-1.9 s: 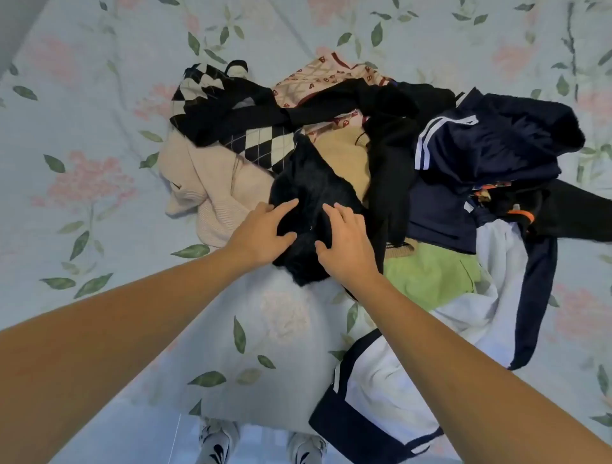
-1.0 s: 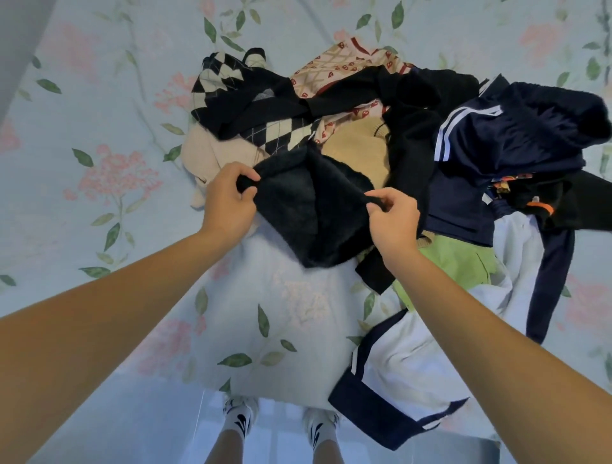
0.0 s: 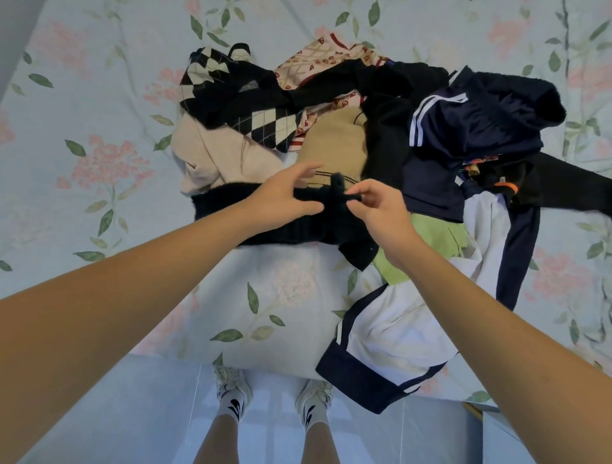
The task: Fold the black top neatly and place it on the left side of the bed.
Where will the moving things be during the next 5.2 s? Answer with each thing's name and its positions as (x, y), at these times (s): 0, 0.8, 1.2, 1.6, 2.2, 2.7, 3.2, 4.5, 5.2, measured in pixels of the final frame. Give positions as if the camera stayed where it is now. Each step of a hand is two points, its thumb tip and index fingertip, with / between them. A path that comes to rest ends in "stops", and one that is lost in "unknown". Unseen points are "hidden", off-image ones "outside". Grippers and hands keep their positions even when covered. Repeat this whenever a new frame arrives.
fuzzy black top: (292, 222) (310, 132) hidden hidden hidden hidden (311, 335) (272, 205) (270, 234)
left hand: (322, 207)/(322, 162) (361, 1)/(365, 12) unknown
right hand: (350, 204)/(346, 197) (367, 129)/(362, 110) unknown

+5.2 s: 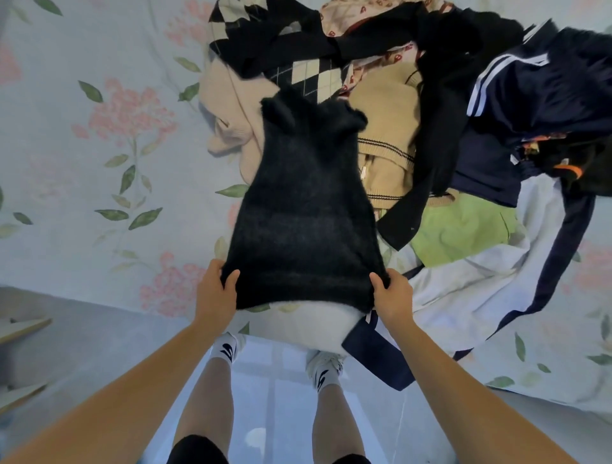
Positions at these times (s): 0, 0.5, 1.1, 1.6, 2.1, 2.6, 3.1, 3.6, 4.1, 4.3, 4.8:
fuzzy black top: (306, 206) (305, 217) (307, 202) (305, 172) (306, 159) (307, 157) (306, 158) (293, 200) (263, 273) (266, 261) (264, 255)
left hand: (235, 269)/(233, 269) (252, 306)/(254, 295) (249, 268)/(258, 259) (252, 141)/(252, 145) (280, 116)/(274, 106) (263, 126)/(268, 117) (275, 120)/(283, 108) (229, 177)/(238, 174) (220, 218)/(225, 218) (223, 225)/(222, 200) (251, 282)/(243, 252)
right hand: (375, 274)/(375, 281) (355, 310)/(356, 301) (358, 278)/(358, 270) (366, 157)/(365, 156) (346, 121)/(350, 125) (368, 129)/(376, 113) (363, 125)/(353, 120) (363, 187)/(355, 178) (335, 244)/(327, 238) (331, 243)/(329, 219) (299, 244)/(303, 212)

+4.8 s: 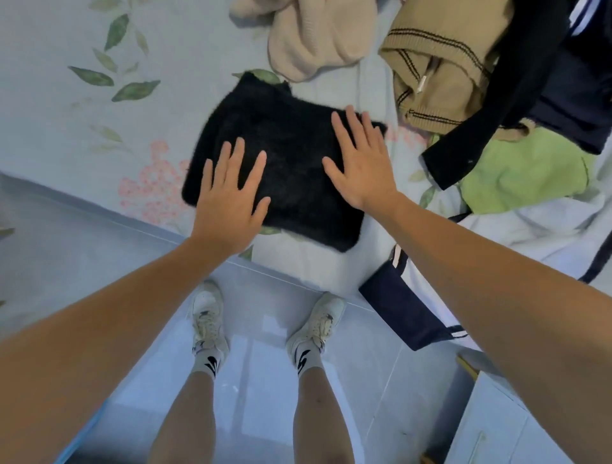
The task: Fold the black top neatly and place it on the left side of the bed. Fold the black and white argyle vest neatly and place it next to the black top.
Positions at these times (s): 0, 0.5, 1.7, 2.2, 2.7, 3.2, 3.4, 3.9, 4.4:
fuzzy black top: (284, 163) (285, 160) (248, 147) (263, 153) (116, 76) outside outside stops
left hand: (263, 196)/(258, 155) (319, 241)/(331, 226) (224, 156)/(212, 166) (230, 164)/(229, 160) outside outside outside outside outside
right hand: (328, 159)/(339, 119) (342, 134)/(357, 133) (253, 107)/(276, 113) (292, 101)/(305, 93) outside outside outside outside outside

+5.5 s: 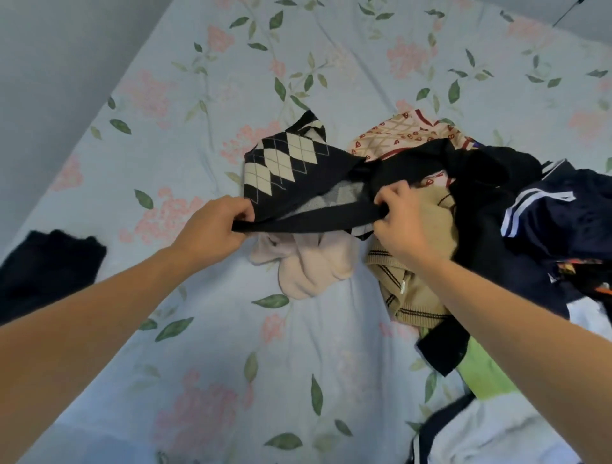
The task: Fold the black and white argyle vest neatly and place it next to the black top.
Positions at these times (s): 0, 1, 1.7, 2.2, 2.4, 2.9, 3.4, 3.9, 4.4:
black and white argyle vest: (301, 180) (276, 240) (274, 248) (277, 308) (275, 310) (274, 318) (269, 317) (317, 95) (296, 185)
left hand: (243, 233)/(246, 228) (216, 311)/(210, 307) (196, 362)/(174, 333) (141, 420)/(145, 409) (155, 400)/(155, 383) (237, 206)/(232, 203) (236, 214)/(234, 219) outside (153, 228)/(161, 224)
right hand: (382, 222)/(379, 209) (325, 311)/(331, 309) (359, 358)/(357, 339) (382, 456)/(367, 439) (348, 426)/(347, 405) (321, 221)/(330, 207) (323, 233)/(328, 234) outside (404, 280)/(403, 278)

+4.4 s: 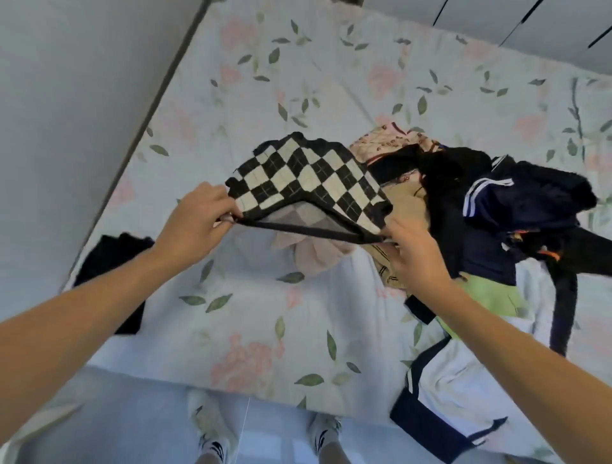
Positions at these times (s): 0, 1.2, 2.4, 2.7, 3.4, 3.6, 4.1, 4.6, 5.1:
black and white argyle vest: (306, 189) (291, 277) (284, 279) (282, 277) (259, 279) (255, 283) (255, 280) (257, 285) (257, 287)
left hand: (226, 221)/(232, 218) (204, 361)/(214, 357) (328, 381)/(327, 372) (303, 376)/(303, 372) (211, 357)/(211, 360) (210, 354)/(199, 356) (212, 348)/(197, 351) (222, 253)/(211, 242) (244, 213)/(234, 216)
right hand: (385, 243)/(384, 241) (332, 390)/(331, 385) (357, 232)/(356, 220) (356, 218)/(350, 214) (239, 196)/(235, 191) (240, 230)/(233, 224) (249, 270)/(236, 258) (277, 222)/(290, 207) (283, 221)/(284, 211)

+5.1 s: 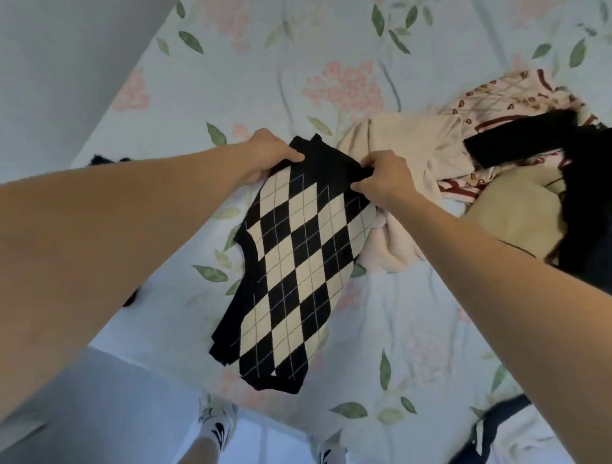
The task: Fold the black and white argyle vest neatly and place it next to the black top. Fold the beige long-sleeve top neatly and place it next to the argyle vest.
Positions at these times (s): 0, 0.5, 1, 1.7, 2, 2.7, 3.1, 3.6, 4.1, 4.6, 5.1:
black and white argyle vest: (295, 263) (297, 253) (282, 309) (286, 308) (259, 305) (108, 216) stops
beige knit top: (406, 172) (406, 172) (406, 172) (406, 172) (406, 172) (406, 172) (406, 172) (406, 172) (431, 177) (387, 199) (379, 207)
left hand: (302, 160)/(288, 161) (294, 164)/(296, 159) (211, 360)/(222, 348) (258, 339)/(252, 319) (208, 328)/(210, 295) (66, 232)/(60, 185) (103, 243)/(102, 199) (371, 230)/(370, 192) (348, 157)/(360, 154) (282, 180)/(289, 165) (331, 251)/(318, 234)
right hand: (356, 184)/(360, 169) (362, 188)/(367, 178) (319, 388)/(314, 379) (291, 326)/(303, 318) (263, 318)/(279, 297) (104, 235)/(114, 186) (177, 230)/(173, 186) (387, 227)/(409, 189) (543, 192)/(536, 183) (481, 248)/(491, 249) (465, 251)/(478, 255)

